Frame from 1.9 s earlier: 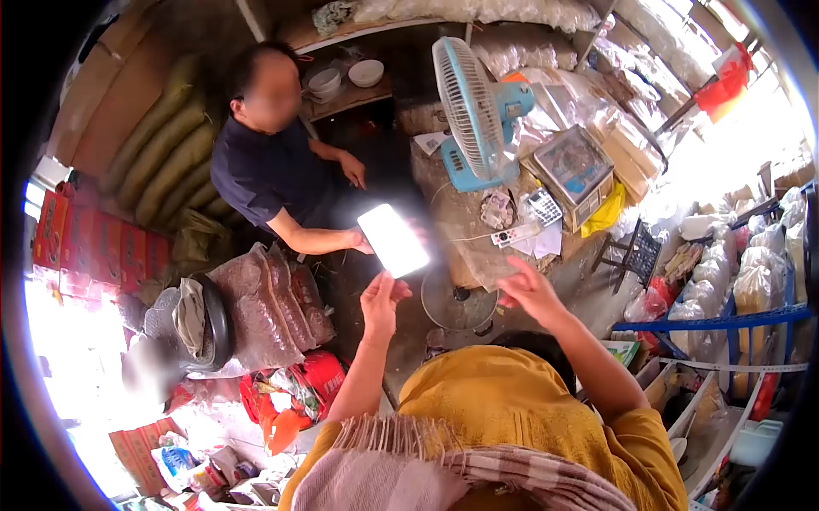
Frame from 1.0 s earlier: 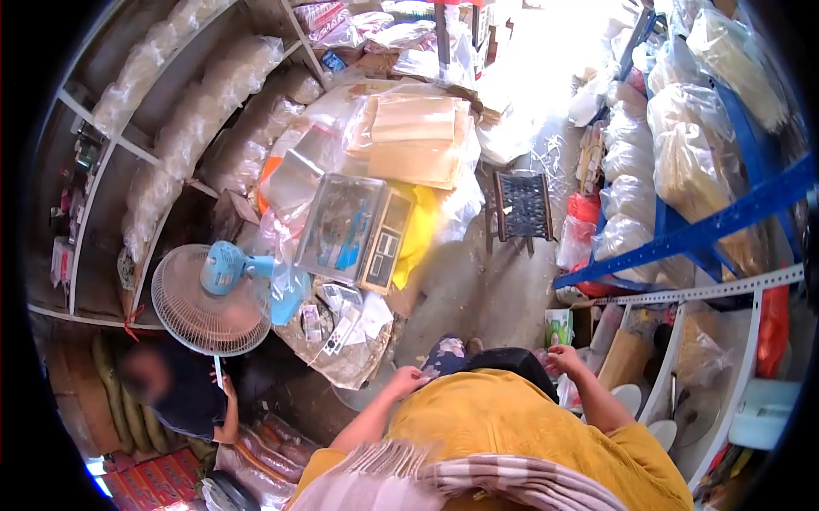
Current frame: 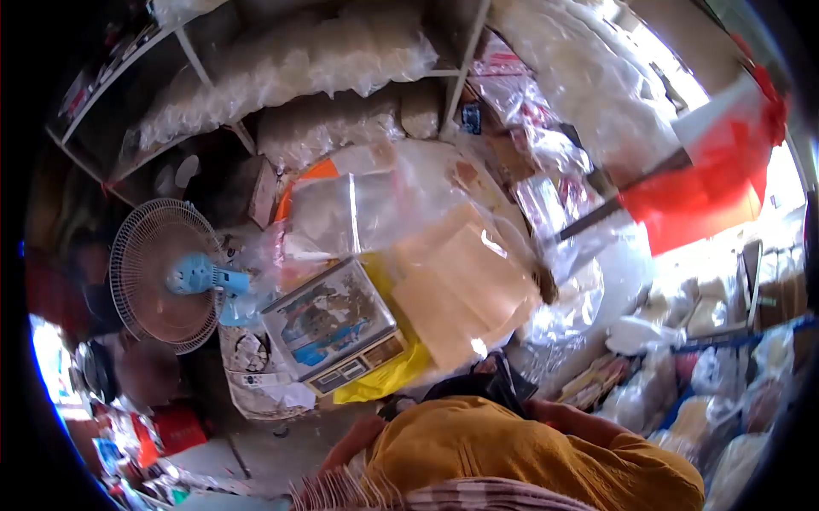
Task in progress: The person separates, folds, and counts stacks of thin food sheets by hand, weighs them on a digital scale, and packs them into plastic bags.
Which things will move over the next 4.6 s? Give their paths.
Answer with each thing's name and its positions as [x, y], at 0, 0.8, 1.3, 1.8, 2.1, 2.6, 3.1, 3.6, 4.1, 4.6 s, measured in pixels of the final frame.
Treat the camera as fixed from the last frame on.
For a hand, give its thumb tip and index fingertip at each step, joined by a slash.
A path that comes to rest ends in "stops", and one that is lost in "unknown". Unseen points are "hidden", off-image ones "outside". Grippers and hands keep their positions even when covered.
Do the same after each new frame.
clear plastic bag with folded food sheets: [476, 275] [476, 275] [476, 275] [476, 275] [476, 275] [481, 295] [470, 310] [477, 308] [476, 311] [492, 303]
bunch of thin tan food sheets: hidden hidden hidden [444, 333] [444, 333] [444, 333] [444, 333] [444, 333] [444, 333] [440, 317]
left hand: [384, 429]/[385, 428] [459, 353]/[458, 350] [459, 349]/[458, 345] [475, 385]/[473, 380] [483, 363]/[477, 365] [496, 364]/[498, 368] [493, 366]/[494, 361] [498, 368]/[500, 368] [501, 374]/[503, 374] [422, 335]/[409, 330]
right hand: [517, 410]/[513, 411] [544, 338]/[550, 319] [533, 322]/[544, 305] [535, 328]/[549, 313] [537, 330]/[552, 315] [545, 328]/[544, 321] [528, 357]/[522, 363] [513, 339]/[505, 340] [508, 334]/[501, 331] [522, 331]/[516, 326]

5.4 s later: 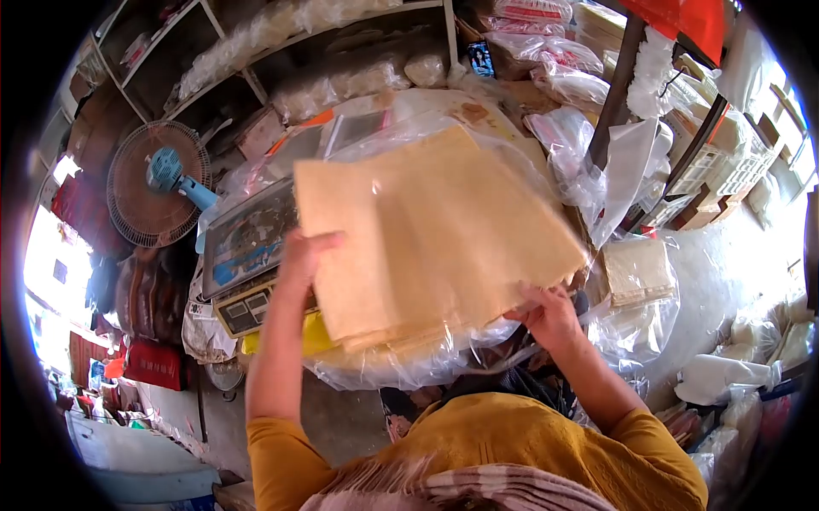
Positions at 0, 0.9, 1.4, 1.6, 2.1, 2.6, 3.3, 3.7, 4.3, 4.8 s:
clear plastic bag with folded food sheets: [493, 287] [447, 232] [447, 232] [447, 232] [447, 232] [447, 232] [447, 232] [396, 227] [391, 237] [390, 225]
bunch of thin tan food sheets: [416, 243] [343, 145] [394, 140] [378, 123] [348, 116] [410, 221] [580, 300] [507, 374] [472, 372] [478, 321]
left hand: [339, 237]/[339, 228] [197, 201]/[184, 167] [316, 209]/[301, 187] [316, 187]/[304, 171] [450, 204]/[409, 142] [340, 189]/[337, 166] [399, 328]/[389, 289] [366, 316]/[368, 306] [367, 301]/[364, 299] [366, 314]/[360, 315]
right hand: [527, 286]/[518, 273] [513, 124]/[503, 101] [493, 144]/[488, 130] [468, 129]/[462, 107] [414, 188]/[401, 105] [431, 170]/[439, 125] [593, 251]/[579, 229] [481, 344]/[467, 330] [442, 341]/[433, 328] [485, 257]/[481, 251]

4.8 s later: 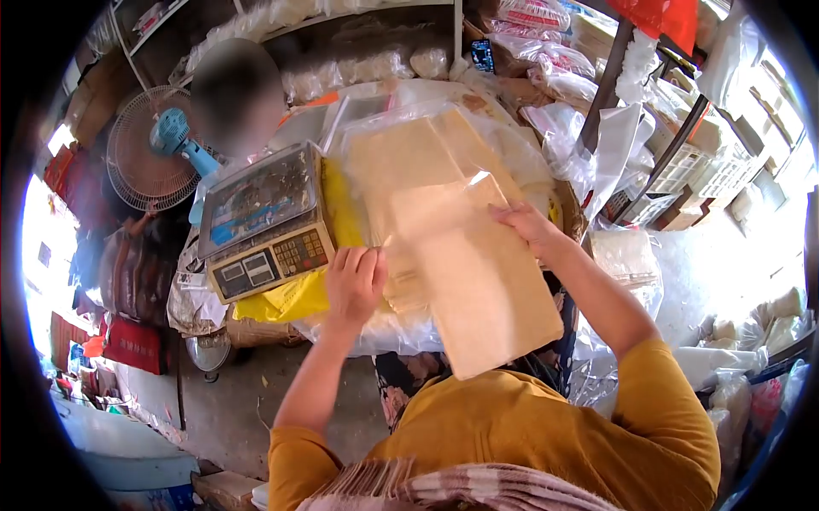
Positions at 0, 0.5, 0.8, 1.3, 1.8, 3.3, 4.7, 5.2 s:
clear plastic bag with folded food sheets: [409, 172] [416, 153] [416, 153] [418, 153] [413, 147] [439, 183] [440, 180] [437, 188]
bunch of thin tan food sheets: [480, 281] [464, 261] [471, 251] [458, 215] [452, 218] [446, 186] [441, 181] [441, 181]
left hand: [382, 255]/[376, 254] [456, 303]/[450, 286] [453, 303]/[434, 287] [458, 220]/[471, 190] [439, 192]/[444, 183] [425, 287]/[441, 301] [393, 266]/[411, 284] [397, 274]/[397, 296]
right hand: [493, 211]/[487, 209] [532, 259]/[503, 255] [518, 308]/[505, 296] [482, 252]/[470, 247] [485, 263]/[473, 257] [465, 263]/[444, 254] [409, 288]/[414, 284] [615, 368]/[618, 361]

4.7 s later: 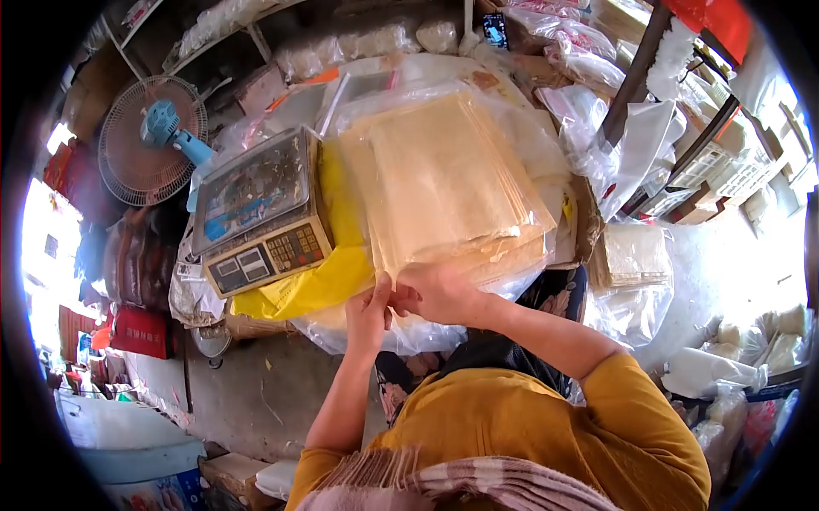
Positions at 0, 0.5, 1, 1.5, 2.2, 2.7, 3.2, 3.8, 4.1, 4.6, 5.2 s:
clear plastic bag with folded food sheets: [442, 179] [438, 187] [435, 182] [444, 172] [438, 176] [433, 168] [515, 188] [667, 276] [638, 250] stops
bunch of thin tan food sheets: [445, 176] [445, 176] [445, 176] [448, 172] [441, 176] [435, 168] [518, 188] [666, 278] [638, 250] stops
left hand: [387, 276]/[406, 296] [392, 282]/[392, 305] [407, 285]/[417, 270] [387, 236]/[395, 248] [390, 237]/[386, 244] [387, 234]/[384, 230] [426, 253]/[416, 225] [541, 316]/[535, 296] [505, 323]/[508, 309] [390, 275]/[377, 254] [377, 279]/[376, 256]
right hand: [404, 301]/[410, 295] [618, 373]/[621, 366] [515, 293]/[492, 233] [528, 232]/[529, 226] [519, 206]/[527, 199] [493, 160]/[496, 175] [588, 242]/[580, 211] [670, 308]/[662, 302] [643, 268]/[652, 268] [483, 245]/[477, 205] [458, 292]/[439, 232]

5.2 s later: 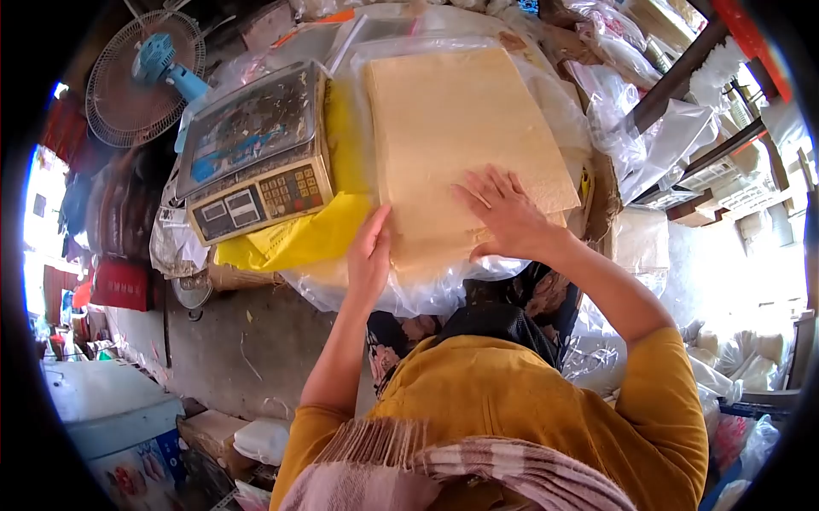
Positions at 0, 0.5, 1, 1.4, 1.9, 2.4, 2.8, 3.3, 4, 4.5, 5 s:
bunch of thin tan food sheets: [461, 153] [465, 131] [460, 120] [457, 115] [459, 113] [467, 50] outside [457, 169] [271, 139] [273, 132] [273, 132]
left hand: [386, 233]/[386, 207] [394, 229]/[388, 181] [408, 212]/[411, 194] [413, 211]/[425, 201] [441, 211]/[445, 192] [444, 212]/[445, 193] [443, 212]/[443, 191] [375, 133]/[389, 130] [203, 222]/[187, 216] [325, 265]/[318, 242] [369, 260]/[376, 243]
right hand: [475, 255]/[461, 188] [456, 227]/[449, 172] [465, 190]/[463, 168] [464, 187]/[466, 167] [504, 164]/[480, 140] [555, 71]/[538, 46] outside [564, 185]/[517, 148] [334, 117]/[290, 117] [451, 250]/[433, 185] [462, 214]/[452, 201]

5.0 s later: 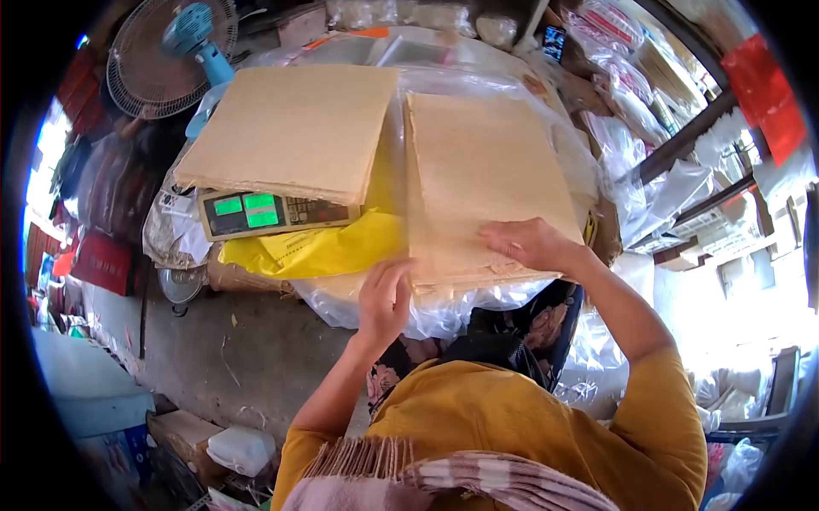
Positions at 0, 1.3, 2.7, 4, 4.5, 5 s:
thin tan food sheet: [486, 185] [564, 11] [295, 133] [295, 133] hidden hidden
thin tan food sheet: hidden [504, 168] [504, 168] hidden [289, 133] [301, 135]
left hand: [402, 280]/[412, 265] [470, 266]/[466, 242] [466, 268]/[462, 243] unknown
right hand: [494, 246]/[485, 232] outside [473, 236]/[461, 201] unknown

